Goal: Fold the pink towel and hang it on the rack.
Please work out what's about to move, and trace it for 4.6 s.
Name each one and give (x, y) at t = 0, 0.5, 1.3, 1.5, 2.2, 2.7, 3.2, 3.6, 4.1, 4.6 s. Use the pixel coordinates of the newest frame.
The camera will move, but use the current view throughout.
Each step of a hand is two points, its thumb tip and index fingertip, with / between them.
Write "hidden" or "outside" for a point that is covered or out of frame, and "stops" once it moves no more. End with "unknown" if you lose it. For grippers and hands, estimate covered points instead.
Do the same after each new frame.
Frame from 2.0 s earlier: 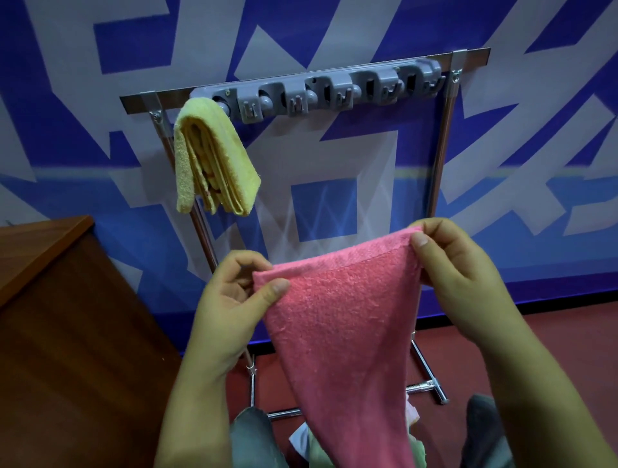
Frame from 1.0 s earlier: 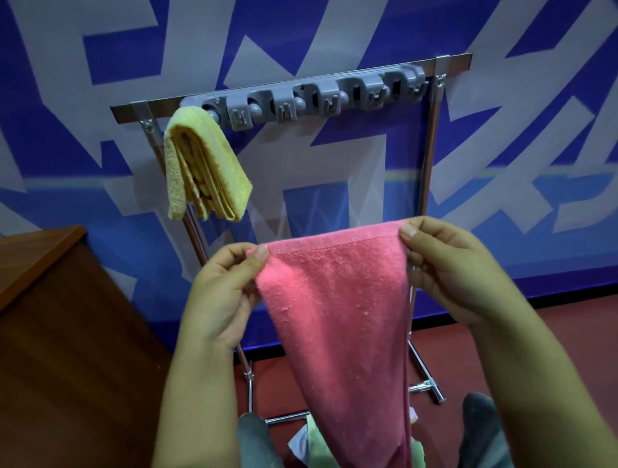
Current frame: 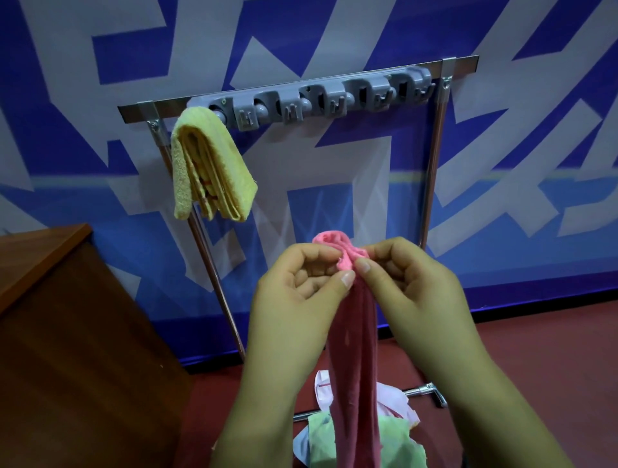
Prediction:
pink towel: (353, 357) (366, 359) (357, 346) (357, 337) (349, 345) (354, 354) (353, 347) (347, 327) (339, 324) (328, 327)
left hand: (352, 273)/(351, 255) (344, 274)/(358, 247) (348, 283)/(328, 272) (350, 263)/(322, 259) (354, 279)/(336, 232) (361, 253)/(347, 239) (362, 236)/(345, 219) (353, 220)/(338, 208) (321, 212)/(311, 203) (309, 207)/(301, 197)
right hand: (353, 260)/(347, 262) (353, 263)/(347, 260) (381, 260)/(368, 256) (385, 251)/(369, 242) (368, 253)/(361, 244) (367, 335)/(362, 305) (385, 348)/(389, 347) (379, 355)/(364, 351) (367, 351)/(373, 355) (370, 370)/(338, 364)

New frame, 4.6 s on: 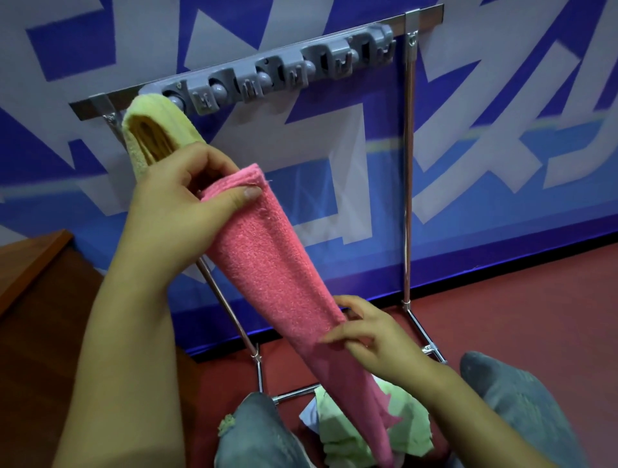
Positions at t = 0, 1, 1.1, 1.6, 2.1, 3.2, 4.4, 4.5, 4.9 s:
pink towel: (297, 304) (327, 334) (324, 335) (322, 317) (308, 333) (325, 322) (309, 306) (304, 304) (287, 284)
left hand: (259, 186)/(248, 176) (261, 262)/(278, 275) (260, 277)/(288, 277) (303, 280)/(287, 231) (265, 242)/(276, 220) (301, 253)/(286, 211) (303, 225)/(286, 196) (288, 220)/(274, 191) (262, 174)/(248, 148)
right hand: (349, 340)/(318, 337) (322, 278)/(314, 256) (319, 281)/(311, 256) (347, 242)/(334, 211) (324, 288)/(310, 255) (343, 265)/(333, 235) (325, 260)/(307, 234) (316, 262)/(293, 233) (282, 218)/(256, 192)

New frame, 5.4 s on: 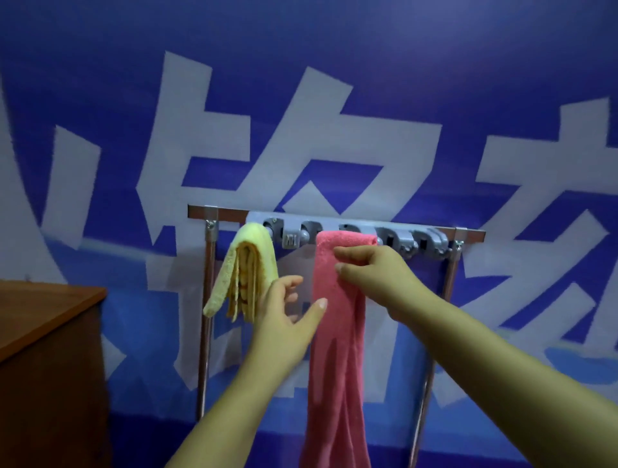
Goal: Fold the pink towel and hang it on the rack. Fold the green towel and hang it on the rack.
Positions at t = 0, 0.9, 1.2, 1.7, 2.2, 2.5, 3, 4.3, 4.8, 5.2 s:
pink towel: (338, 347) (290, 233) (285, 213) (284, 271) (288, 265) (279, 276) (290, 272) hidden hidden hidden
left hand: (323, 302)/(307, 279) (280, 225)/(266, 188) (278, 226)/(269, 191) (286, 231)/(294, 219) (279, 247)/(305, 236) (278, 246)/(307, 243) (276, 278)/(274, 242) outside outside outside
right hand: (335, 265)/(332, 248) (283, 156)/(279, 140) (296, 158)/(295, 144) (353, 205)/(349, 185) (353, 285)/(353, 275) (328, 316)/(328, 306) (293, 324)/(289, 312) outside outside outside

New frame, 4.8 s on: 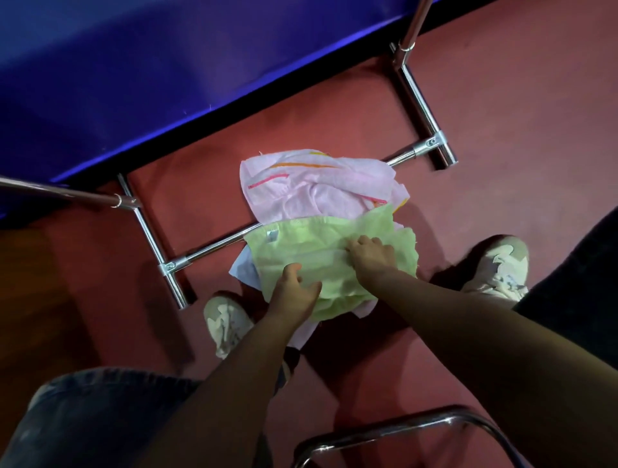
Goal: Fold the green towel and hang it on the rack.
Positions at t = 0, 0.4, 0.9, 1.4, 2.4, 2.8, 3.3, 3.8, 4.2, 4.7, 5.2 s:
light green towel: (328, 262) (326, 285) hidden hidden hidden hidden hidden hidden hidden hidden hidden
left hand: (319, 281)/(299, 265) (304, 257)/(310, 267) outside/(192, 466) unknown
right hand: (358, 254)/(352, 245) (333, 281)/(336, 272) unknown

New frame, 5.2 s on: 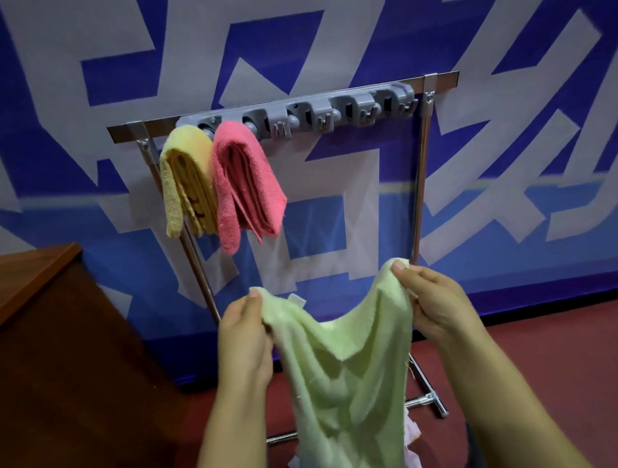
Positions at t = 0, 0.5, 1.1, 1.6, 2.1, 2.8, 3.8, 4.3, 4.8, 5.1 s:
light green towel: (346, 371) (366, 374) (361, 381) (346, 371) (363, 353) (349, 353) (360, 350) (368, 365) (347, 366) (343, 356)
left hand: (256, 290)/(269, 294) (347, 283)/(339, 297) (340, 290)/(346, 294) (324, 299)/(330, 288) (331, 365)/(331, 351) (275, 293)/(280, 289) (325, 275)/(330, 288) (325, 274)/(335, 284) (330, 286)/(345, 281) (307, 277)/(309, 283)
right hand: (392, 263)/(389, 274) (348, 272)/(351, 280) (346, 277)/(331, 276) (345, 284)/(334, 284) (377, 254)/(368, 264) (413, 245)/(399, 250) (358, 260)/(349, 267) (336, 285)/(326, 278) (340, 291)/(334, 267) (353, 281)/(344, 285)

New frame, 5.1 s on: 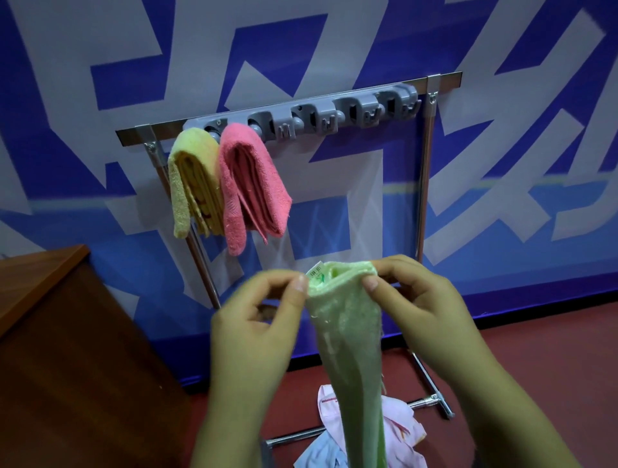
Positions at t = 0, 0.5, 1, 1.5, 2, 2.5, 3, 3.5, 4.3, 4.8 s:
light green towel: (351, 352) (359, 367) (355, 366) (350, 370) (363, 371) (360, 366) (357, 361) (347, 347) (326, 348) (331, 348)
left hand: (315, 274)/(316, 280) (329, 307)/(344, 291) (337, 312)/(347, 297) (344, 319)/(343, 316) (353, 339)/(349, 331) (334, 320)/(308, 323) (319, 308)/(307, 312) (319, 262)/(296, 240) (321, 239)/(315, 229) (318, 233)/(307, 219)
right hand: (360, 279)/(350, 283) (366, 290)/(346, 291) (360, 292)/(344, 294) (357, 294)/(339, 295) (363, 287)/(346, 291) (374, 282)/(364, 296) (373, 276)/(359, 284) (367, 257)/(348, 253) (350, 357)/(341, 339) (345, 350)/(353, 349)

